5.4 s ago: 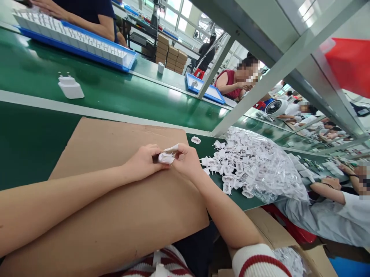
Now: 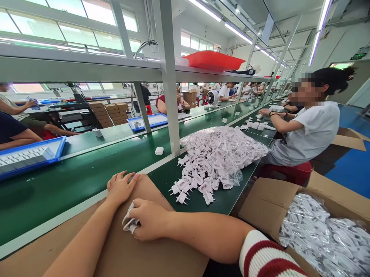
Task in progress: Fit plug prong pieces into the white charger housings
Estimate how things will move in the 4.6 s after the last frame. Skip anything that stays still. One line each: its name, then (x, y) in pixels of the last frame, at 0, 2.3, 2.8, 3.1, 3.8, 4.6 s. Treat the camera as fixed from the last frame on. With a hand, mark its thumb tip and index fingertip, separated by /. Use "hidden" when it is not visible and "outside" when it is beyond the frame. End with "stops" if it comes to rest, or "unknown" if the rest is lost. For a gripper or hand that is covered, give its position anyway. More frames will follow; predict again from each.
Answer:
white charger housing: (159, 151) (131, 174) (114, 235) (110, 238) (106, 244) (104, 247)
white plug prong piece: (130, 224) (136, 217) (119, 225) (104, 234) (75, 261) (95, 253)
left hand: (137, 176)/(134, 174) (137, 173)/(127, 165) (143, 228)/(135, 213) (135, 234)/(136, 223) (138, 232)/(136, 227) (138, 232)/(136, 231)
right hand: (132, 233)/(128, 225) (134, 219)/(127, 217) (134, 213)/(134, 202) (131, 216)/(134, 203) (133, 218)/(127, 203) (142, 218)/(129, 223)

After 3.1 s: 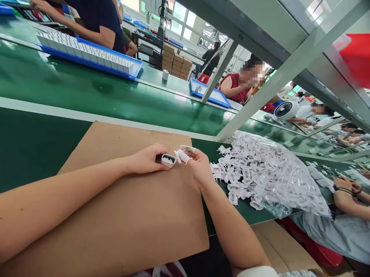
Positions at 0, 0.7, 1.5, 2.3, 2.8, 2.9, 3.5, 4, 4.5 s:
white charger housing: (168, 160) (168, 161) (166, 162) (175, 155) (182, 113) (179, 114) (168, 113) (153, 111) (153, 111)
white plug prong piece: (181, 156) (169, 159) (166, 163) (181, 153) (184, 109) (181, 110) (169, 108) (154, 105) (154, 105)
left hand: (170, 169)/(171, 162) (174, 170)/(170, 165) (173, 169)/(169, 167) (174, 163)/(173, 154) (180, 123)/(172, 118) (179, 121)/(170, 117) (188, 123)/(186, 114) (184, 140)/(175, 141) (182, 142)/(175, 142)
right hand: (179, 156)/(181, 147) (179, 158)/(181, 144) (180, 163)/(171, 158) (175, 156)/(173, 144) (167, 154)/(167, 149) (167, 155)/(167, 150) (169, 156)/(168, 160) (171, 159)/(173, 167) (171, 155)/(164, 164)

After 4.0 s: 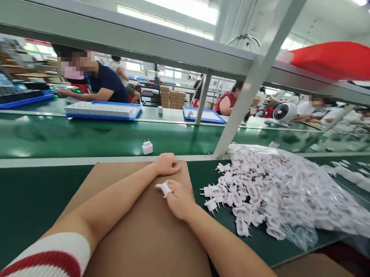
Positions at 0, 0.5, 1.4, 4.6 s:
left hand: (180, 167)/(172, 168) (180, 168)/(172, 170) (173, 157)/(170, 159) (150, 113)/(154, 115)
right hand: (165, 190)/(168, 199) (166, 186)/(160, 197) (168, 182)/(163, 194) unknown

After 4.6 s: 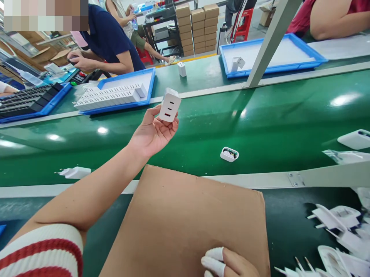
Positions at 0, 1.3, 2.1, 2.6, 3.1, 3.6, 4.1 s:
white three-port charger: (169, 105) (131, 94) (138, 95) hidden hidden hidden hidden
white charger housing: (230, 155) (230, 155) (230, 155) (230, 155) (177, 214) (182, 252) (193, 224)
left hand: (161, 104)/(170, 105) (139, 93)/(131, 92) (141, 98)/(141, 97) (167, 182)/(175, 152) (184, 259)/(183, 229) outside (186, 262)/(184, 234)

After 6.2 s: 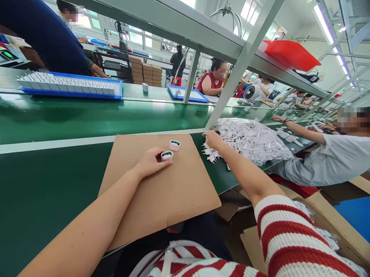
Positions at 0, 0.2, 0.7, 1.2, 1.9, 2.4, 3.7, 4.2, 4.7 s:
white charger housing: (167, 156) (168, 156) (167, 156) (169, 155) (167, 157) (171, 156) (151, 119) (142, 122) (142, 122)
white plug prong piece: hidden (206, 141) (187, 140) (177, 144) (169, 153) (173, 152) (150, 115) (141, 117) (141, 117)
white plug prong piece: hidden hidden hidden hidden hidden hidden (202, 137) (190, 152) (187, 150)
left hand: (172, 161)/(169, 155) (171, 161)/(169, 157) (171, 161)/(168, 158) (173, 161)/(171, 157) (175, 162)/(171, 161) (176, 162)/(172, 161) (155, 125)/(147, 123) (174, 148)/(172, 136) (178, 155)/(173, 150)
right hand: (208, 137)/(204, 136) (206, 142)/(202, 138) (189, 141)/(186, 138) (174, 147)/(174, 146) (172, 155)/(169, 153) (175, 156)/(173, 155) (205, 139)/(200, 135) (188, 152)/(190, 143) (187, 153)/(183, 145)

